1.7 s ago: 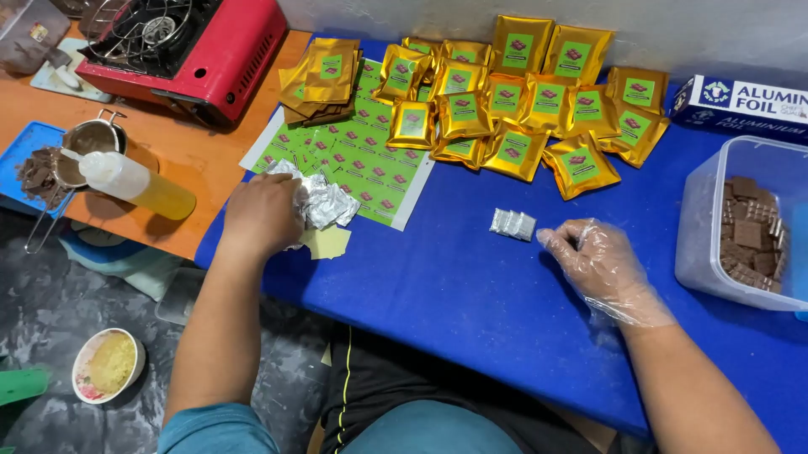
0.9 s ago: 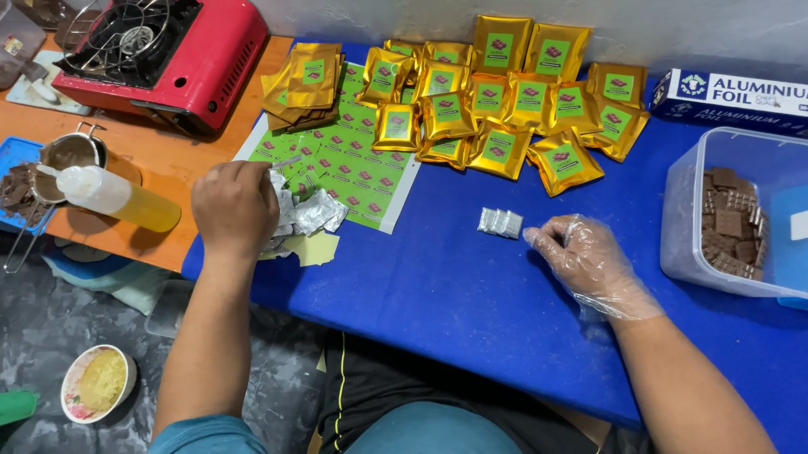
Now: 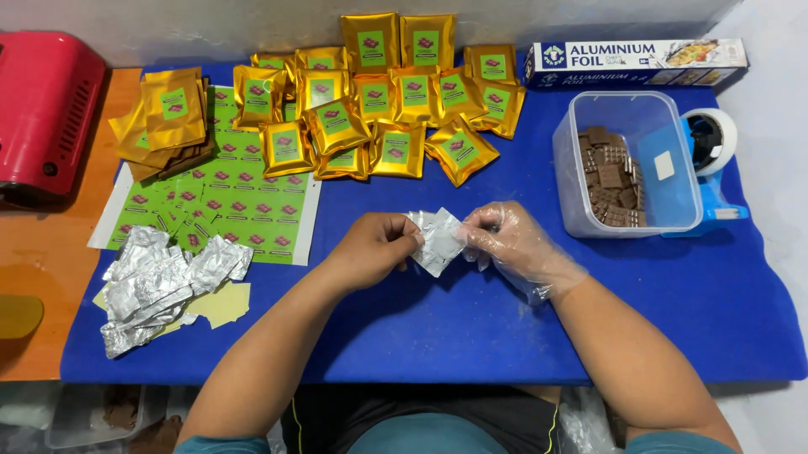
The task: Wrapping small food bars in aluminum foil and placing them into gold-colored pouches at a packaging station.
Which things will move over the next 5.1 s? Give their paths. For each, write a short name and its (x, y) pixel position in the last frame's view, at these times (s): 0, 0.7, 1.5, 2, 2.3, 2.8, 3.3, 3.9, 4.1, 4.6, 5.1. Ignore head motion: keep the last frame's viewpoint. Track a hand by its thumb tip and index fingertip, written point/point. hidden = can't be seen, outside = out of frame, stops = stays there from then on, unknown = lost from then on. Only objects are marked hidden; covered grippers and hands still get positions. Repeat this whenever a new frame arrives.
small aluminum foil sheet: (437, 241) (442, 279) stops
left hand: (416, 241)/(422, 250) (421, 276)/(412, 280) (414, 268)/(407, 259) (423, 278)/(428, 261) (424, 278)/(427, 261) stops
right hand: (458, 234)/(464, 245) (451, 259)/(461, 269) (448, 260)/(460, 256) (448, 258)/(463, 253) (449, 268)/(459, 260) (454, 263)/(468, 258) (450, 257)/(468, 256) (565, 169)/(565, 168) (645, 145)/(635, 135) (613, 176)/(621, 172) (619, 190)/(631, 181)

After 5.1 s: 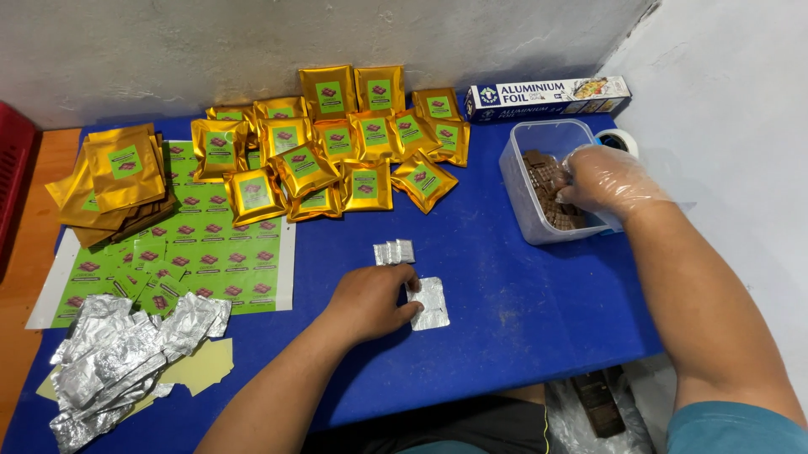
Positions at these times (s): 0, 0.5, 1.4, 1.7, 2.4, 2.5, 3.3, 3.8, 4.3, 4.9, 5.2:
small brown chocolate bar: hidden (446, 263) (433, 288) (432, 290) (433, 293) (432, 293) (428, 296) stops
right hand: (566, 200)/(573, 191) (446, 279)/(432, 262) (437, 296)/(432, 284) (441, 299)/(432, 285) (441, 299)/(435, 283) (442, 301)/(436, 285) (438, 302)/(435, 293) (441, 281)/(437, 274) (435, 287)/(434, 284) stops

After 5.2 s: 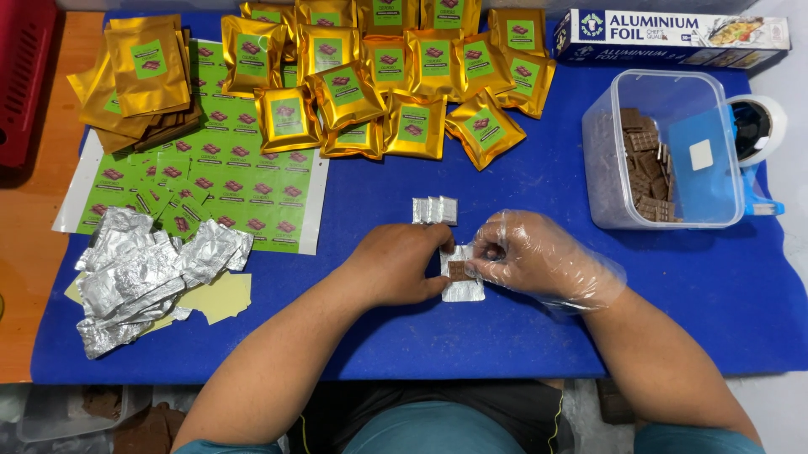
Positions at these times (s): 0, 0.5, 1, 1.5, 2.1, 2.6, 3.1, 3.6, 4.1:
left hand: (444, 281)/(447, 245) (435, 263)/(436, 238) (440, 255)/(436, 242) (442, 254)/(435, 249) (445, 264)/(439, 252) (450, 279)/(451, 253) (450, 280)/(452, 267) stops

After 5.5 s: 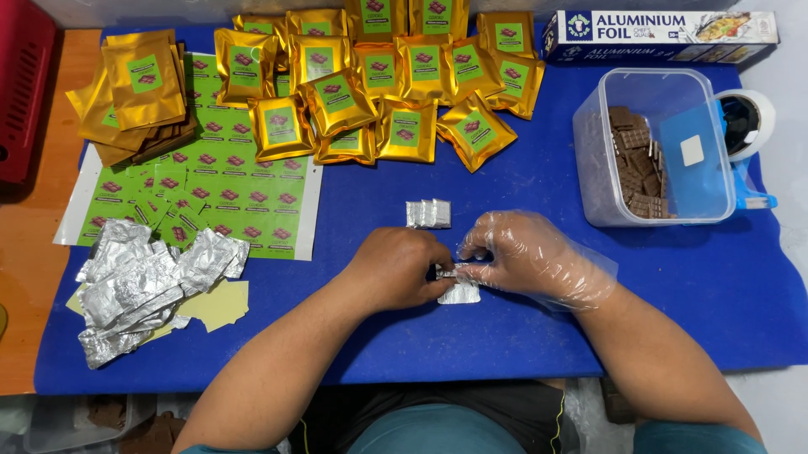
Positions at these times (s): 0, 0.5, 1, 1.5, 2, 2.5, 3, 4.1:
left hand: (446, 281)/(447, 270) (447, 281)/(448, 270) (447, 280)/(447, 269) (451, 268)/(451, 265) (453, 287)/(451, 265) (449, 310)/(445, 288) (446, 295)/(446, 288) (453, 305)/(454, 257)

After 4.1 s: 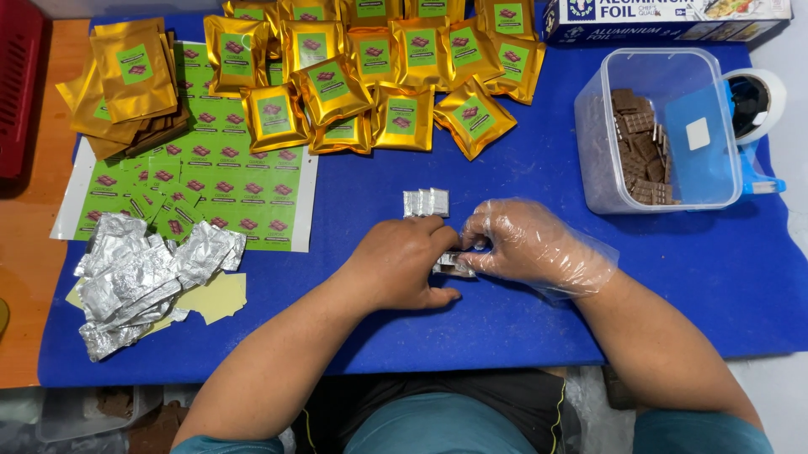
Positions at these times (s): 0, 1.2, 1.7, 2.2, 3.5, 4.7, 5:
small aluminum foil sheet: (454, 265) (464, 263) (464, 261) (460, 259) (457, 253) (457, 230) (456, 227)
left hand: (451, 294)/(451, 246) (452, 265)/(449, 258) (447, 261)/(448, 255) (443, 255)/(449, 240) (449, 262)/(447, 252) (456, 228)/(447, 233) (452, 232)/(440, 237)
right hand: (463, 255)/(468, 246) (462, 251)/(467, 245) (459, 233)/(465, 241) (464, 244)/(465, 242) (464, 263)/(468, 258) (458, 242)/(474, 244) (457, 239)/(464, 240)

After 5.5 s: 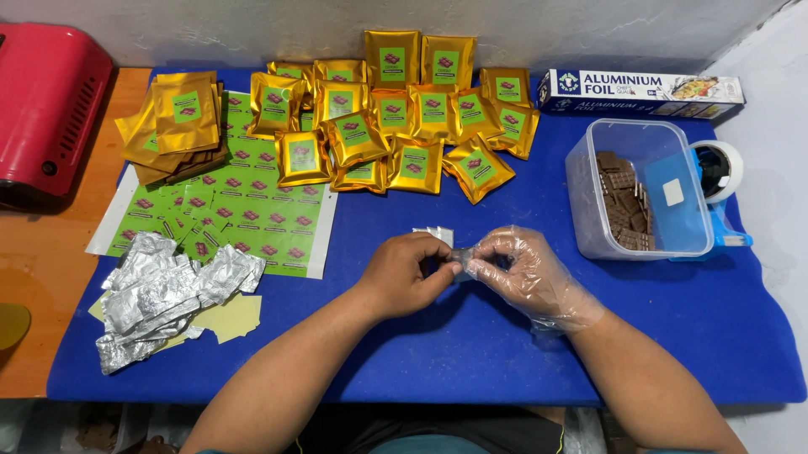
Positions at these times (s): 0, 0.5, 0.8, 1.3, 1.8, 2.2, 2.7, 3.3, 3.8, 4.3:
left hand: (456, 265)/(449, 268) (455, 261)/(449, 267) (454, 254)/(453, 260) (455, 263)/(449, 266) (452, 255)/(446, 262) (454, 255)/(449, 263) (456, 264)/(451, 268) (461, 270)/(457, 271) (461, 278)/(456, 280) (460, 279)/(457, 282)

